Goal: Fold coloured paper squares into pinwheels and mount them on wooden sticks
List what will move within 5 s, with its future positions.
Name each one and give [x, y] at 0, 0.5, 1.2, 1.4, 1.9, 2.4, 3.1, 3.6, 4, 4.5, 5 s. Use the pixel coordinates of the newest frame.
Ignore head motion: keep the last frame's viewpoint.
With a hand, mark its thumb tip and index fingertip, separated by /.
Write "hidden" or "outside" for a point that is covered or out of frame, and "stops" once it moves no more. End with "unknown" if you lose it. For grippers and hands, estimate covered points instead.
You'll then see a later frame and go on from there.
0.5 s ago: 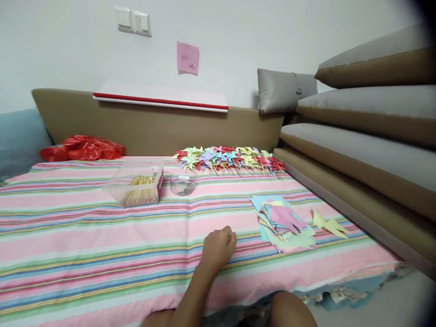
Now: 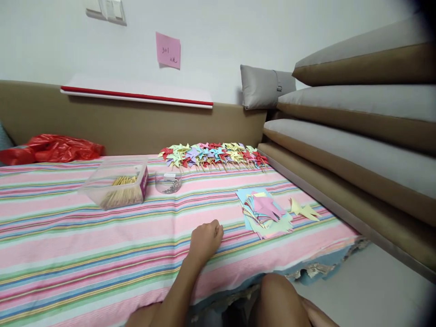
pink paper square: [266, 207] [266, 207] [265, 205] [265, 205] [264, 202] [276, 172] [203, 194] [200, 195] [195, 194] stops
left hand: [220, 227]/[218, 236] [221, 225]/[218, 235] [222, 226]/[219, 235] [223, 226]/[219, 235] [222, 226]/[219, 235] [226, 217]/[224, 225] [204, 193]/[206, 195] [202, 199]/[200, 202] [198, 198]/[195, 195] [191, 197]/[192, 199] [191, 198]/[191, 205]

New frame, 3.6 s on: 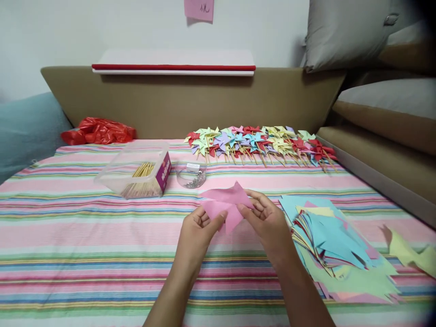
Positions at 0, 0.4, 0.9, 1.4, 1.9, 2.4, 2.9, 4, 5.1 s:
pink paper square: [227, 203] [219, 202] [210, 203] [214, 202] [219, 202] [218, 202] [218, 202] [225, 218] [226, 202]
left hand: [230, 211]/[226, 213] [224, 209]/[219, 201] [214, 206]/[215, 206] [214, 208]/[213, 216] [220, 210]/[220, 221] [222, 210]/[219, 224] [222, 210]/[216, 224] [226, 225]/[224, 218] [226, 210]/[225, 207]
right hand: [238, 204]/[239, 192] [236, 206]/[245, 181] [234, 214]/[225, 201] [226, 214]/[223, 216] [229, 209]/[228, 211] [227, 210]/[227, 213] [227, 210]/[227, 214] [226, 224]/[227, 226] [229, 204]/[226, 203]

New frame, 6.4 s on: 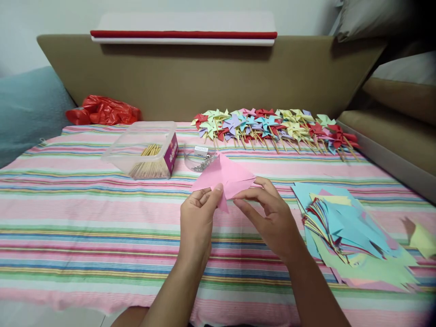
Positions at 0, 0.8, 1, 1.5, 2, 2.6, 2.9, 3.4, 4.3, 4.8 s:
pink paper square: [224, 180] [232, 183] [232, 183] [232, 183] [232, 183] [241, 190] [243, 195] [256, 181] [224, 186] [227, 185]
left hand: [225, 185]/[220, 190] [235, 190]/[232, 192] [235, 191]/[231, 193] [234, 190]/[232, 193] [235, 190]/[232, 193] [239, 196]/[231, 202] [240, 200]/[230, 178] [251, 196]/[248, 188] [220, 185]/[220, 191] [227, 186]/[224, 200]
right hand: [237, 200]/[234, 201] [237, 191]/[237, 194] [236, 191]/[237, 194] [237, 191]/[237, 195] [236, 191]/[237, 196] [248, 194]/[240, 190] [242, 202]/[237, 195] [252, 183]/[250, 184] [240, 201]/[244, 180] [237, 195]/[234, 199]

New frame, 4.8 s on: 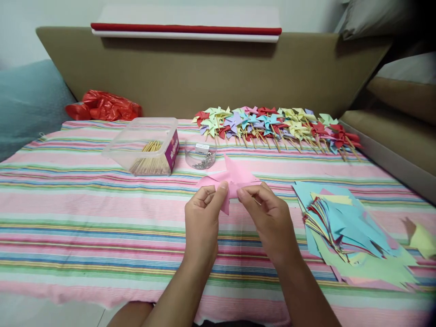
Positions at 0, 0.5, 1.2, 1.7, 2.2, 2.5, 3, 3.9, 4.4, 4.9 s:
pink paper square: [229, 182] [233, 181] [235, 182] [230, 183] [245, 195] [247, 202] [243, 206] [240, 188] [227, 186] [224, 183]
left hand: [228, 183]/[226, 197] [232, 184]/[231, 200] [234, 184]/[233, 201] [227, 183]/[224, 197] [242, 192]/[231, 211] [246, 201]/[236, 217] [242, 204]/[240, 215] [239, 187]/[238, 201] [226, 180]/[226, 186] [227, 181]/[225, 190]
right hand: [239, 192]/[236, 196] [238, 189]/[241, 194] [239, 190]/[242, 198] [232, 200]/[237, 197] [260, 185]/[246, 190] [247, 202]/[242, 199] [242, 206]/[238, 200] [244, 187]/[241, 180] [255, 193]/[265, 172] [236, 201]/[234, 201]

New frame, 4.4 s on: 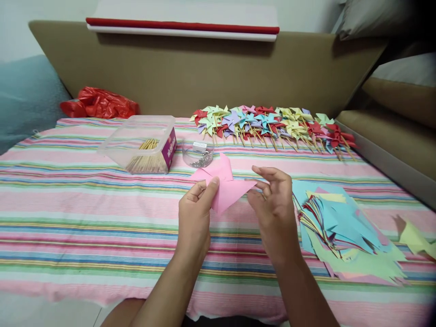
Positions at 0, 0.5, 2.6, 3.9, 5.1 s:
pink paper square: [223, 183] [220, 181] [170, 177] [72, 168] [120, 166]
left hand: [222, 178]/[222, 183] [223, 179]/[221, 188] [170, 176]/[172, 186] [66, 167]/[76, 171] [118, 167]/[123, 179]
right hand: [250, 190]/[261, 170] [232, 198]/[230, 198] unknown

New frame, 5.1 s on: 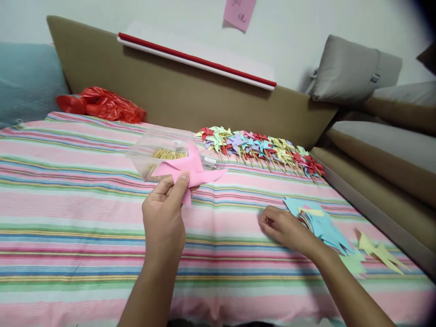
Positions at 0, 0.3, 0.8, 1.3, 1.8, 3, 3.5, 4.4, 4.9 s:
pink paper square: [188, 172] [204, 172] [250, 188] [267, 202] [276, 203] [279, 207] [279, 208] [282, 209] [288, 211]
small metal pin: hidden [263, 223] [275, 217] [290, 209] [280, 213] [282, 212] [282, 211] [285, 212] hidden
left hand: [190, 172]/[186, 183] [210, 173]/[203, 183] [255, 189]/[250, 199] [267, 203]/[262, 213] [275, 208]/[269, 218] [279, 212]/[274, 221] [280, 212]/[274, 222] [282, 214]/[278, 217] [282, 216]/[282, 216]
right hand: [264, 222]/[263, 227] [271, 228]/[265, 224] [267, 223]/[262, 227] [296, 210]/[291, 210] [286, 214]/[283, 215] [288, 214]/[285, 218] [288, 213]/[284, 216] [293, 213]/[295, 199] [292, 213]/[287, 211]

